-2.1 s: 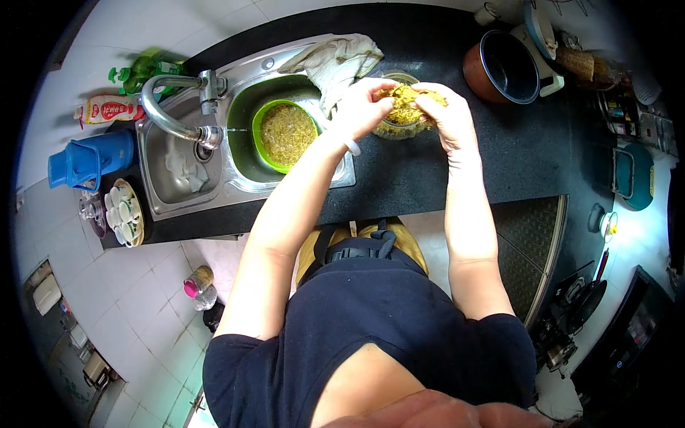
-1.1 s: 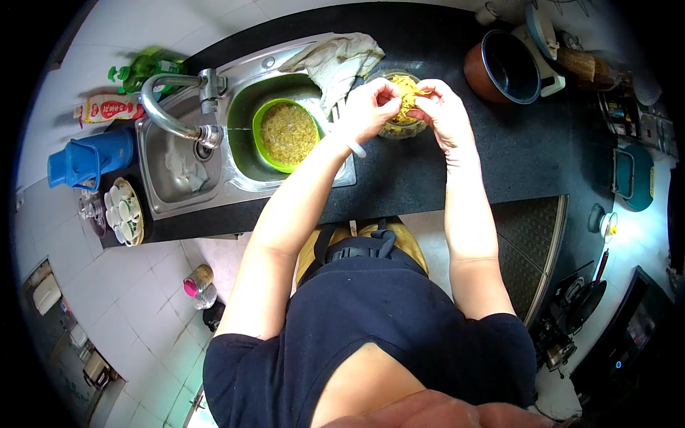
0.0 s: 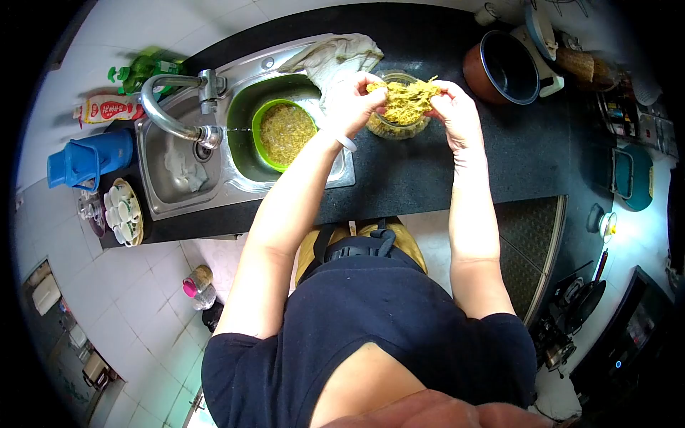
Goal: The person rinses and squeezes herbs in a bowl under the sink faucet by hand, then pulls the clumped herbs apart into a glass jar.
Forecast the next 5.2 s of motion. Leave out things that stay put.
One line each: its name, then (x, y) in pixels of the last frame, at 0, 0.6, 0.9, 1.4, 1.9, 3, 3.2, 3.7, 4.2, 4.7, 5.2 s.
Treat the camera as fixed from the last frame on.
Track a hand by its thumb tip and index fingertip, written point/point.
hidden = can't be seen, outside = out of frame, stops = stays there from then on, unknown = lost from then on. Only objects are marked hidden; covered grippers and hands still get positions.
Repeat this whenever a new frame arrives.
left hand: (389, 94)/(388, 86) (391, 93)/(391, 90) (387, 92)/(386, 88) (389, 93)/(388, 89) (391, 93)/(393, 87) (391, 90)/(389, 86) (398, 91)/(395, 89) (389, 87)/(389, 86) (380, 82)/(381, 81) (384, 94)/(385, 88) (385, 91)/(388, 87)
right hand: (428, 96)/(425, 85) (417, 101)/(413, 85) (420, 101)/(418, 86) (409, 100)/(410, 89) (412, 102)/(409, 88) (425, 96)/(423, 88) (409, 99)/(410, 86) (417, 97)/(415, 84) (423, 98)/(424, 89) (412, 102)/(415, 91) (411, 100)/(412, 89)

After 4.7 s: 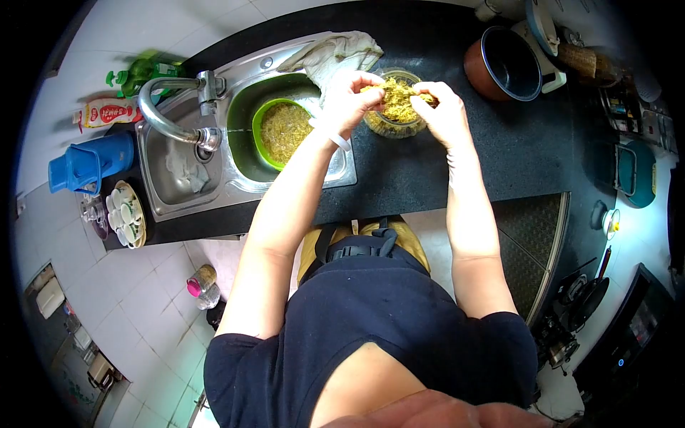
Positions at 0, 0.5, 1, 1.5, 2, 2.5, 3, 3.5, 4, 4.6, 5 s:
left hand: (384, 93)/(385, 86) (384, 90)/(387, 85) (385, 96)/(386, 90) (392, 95)/(392, 93) (392, 98)/(389, 86) (385, 95)/(384, 88) (396, 100)/(393, 95) (383, 89)/(383, 87) (388, 93)/(386, 90) (389, 96)/(391, 94) (397, 103)/(395, 97)

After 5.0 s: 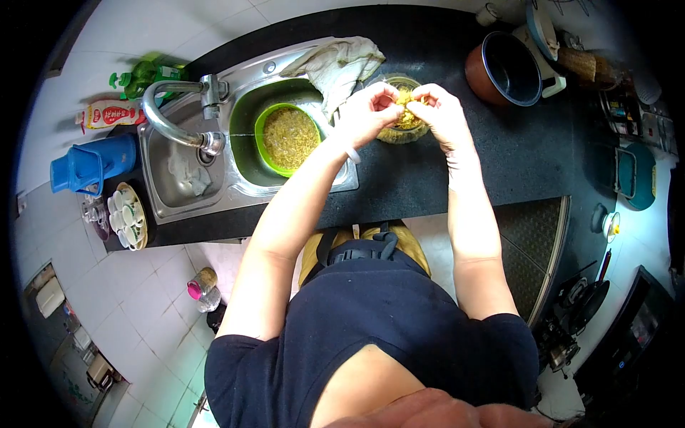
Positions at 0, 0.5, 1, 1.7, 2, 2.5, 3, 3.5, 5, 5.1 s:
clump of yellow-green herbs: (406, 101) (403, 102) (402, 102) (401, 100) (405, 99) (403, 101) (393, 108) stops
left hand: (399, 108)/(397, 103) (387, 99)/(386, 100) (395, 97)/(387, 104) (388, 103)/(386, 96) (395, 103)/(394, 101) (397, 107)/(395, 95) (375, 95)/(377, 79) (269, 148)/(269, 144) (279, 145)/(273, 126) (284, 152)/(280, 135)
right hand: (411, 106)/(413, 99) (421, 101)/(422, 96) (411, 104)/(409, 96) (417, 102)/(416, 93) (414, 102)/(413, 90) (413, 106)/(411, 96) (405, 105)/(399, 96) (396, 111)/(396, 110) (285, 139)/(280, 129) (288, 146)/(284, 137)

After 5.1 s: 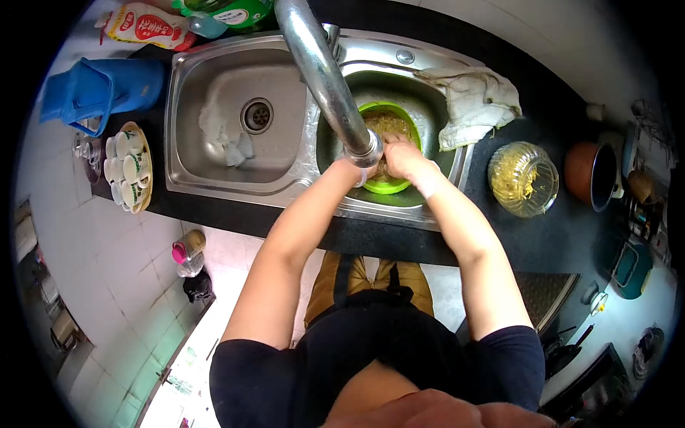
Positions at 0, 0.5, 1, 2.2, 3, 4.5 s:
clump of yellow-green herbs: (385, 139) (386, 145) (386, 145) (382, 142) (384, 144) (386, 154)
left hand: (378, 161)/(379, 139) (316, 83)/(352, 86) (338, 80)/(341, 86) (380, 155)/(375, 132) (369, 159)/(375, 137) (372, 142)/(379, 115)
right hand: (386, 157)/(381, 142) (385, 166)/(386, 151) (388, 169)/(389, 156) (385, 157)/(379, 126) (392, 158)/(388, 136) (393, 134)/(385, 121)

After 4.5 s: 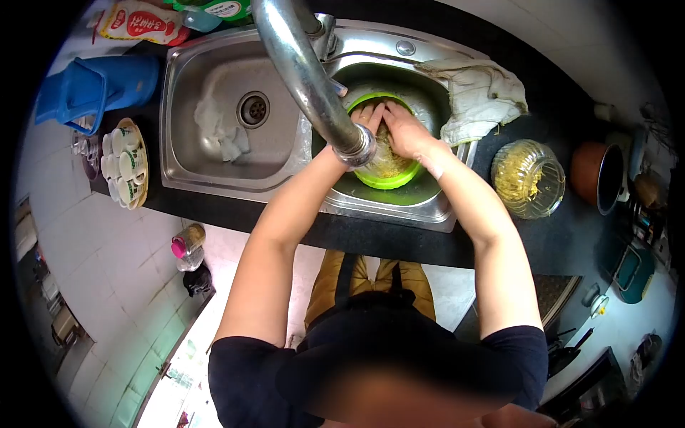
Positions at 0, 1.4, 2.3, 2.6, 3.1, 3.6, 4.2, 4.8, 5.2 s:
clump of yellow-green herbs: (385, 150) (384, 145) (391, 146) (390, 140) (417, 155) (446, 154) (457, 154) (472, 155) (468, 171)
left hand: (370, 137)/(378, 109) (358, 126)/(375, 124) (408, 140)/(403, 134) (400, 128)/(396, 125) (404, 126)/(404, 117) (473, 177)/(477, 162) (557, 223)/(530, 187) (503, 153)/(480, 147) (476, 125)/(464, 101)
right hand: (393, 129)/(384, 115) (408, 129)/(404, 121) (404, 133)/(391, 129) (403, 130)/(391, 125) (437, 130)/(407, 124) (457, 136)/(434, 126) (538, 127)/(500, 105) (487, 113)/(441, 100) (496, 124)/(447, 103)

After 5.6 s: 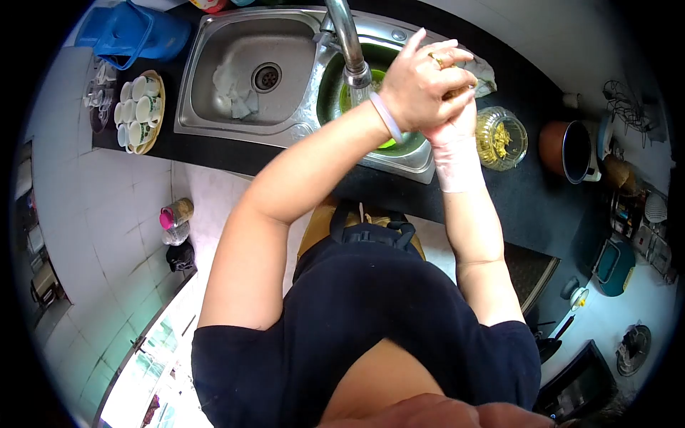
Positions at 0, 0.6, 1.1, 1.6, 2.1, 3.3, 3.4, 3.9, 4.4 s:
left hand: (470, 94)/(471, 81) (479, 87)/(491, 61) (502, 117)/(500, 102) (512, 105)/(485, 92) (485, 88)/(465, 86) (508, 116)/(486, 91) (516, 115)/(489, 89) (494, 87)/(469, 80) (471, 75)/(461, 69)
right hand: (463, 71)/(438, 54) (473, 68)/(443, 46) (510, 47)/(477, 20) (496, 59)/(465, 37) (469, 62)/(440, 47) (502, 50)/(471, 43) (502, 52)/(472, 43) (478, 51)/(448, 42) (464, 52)/(432, 45)

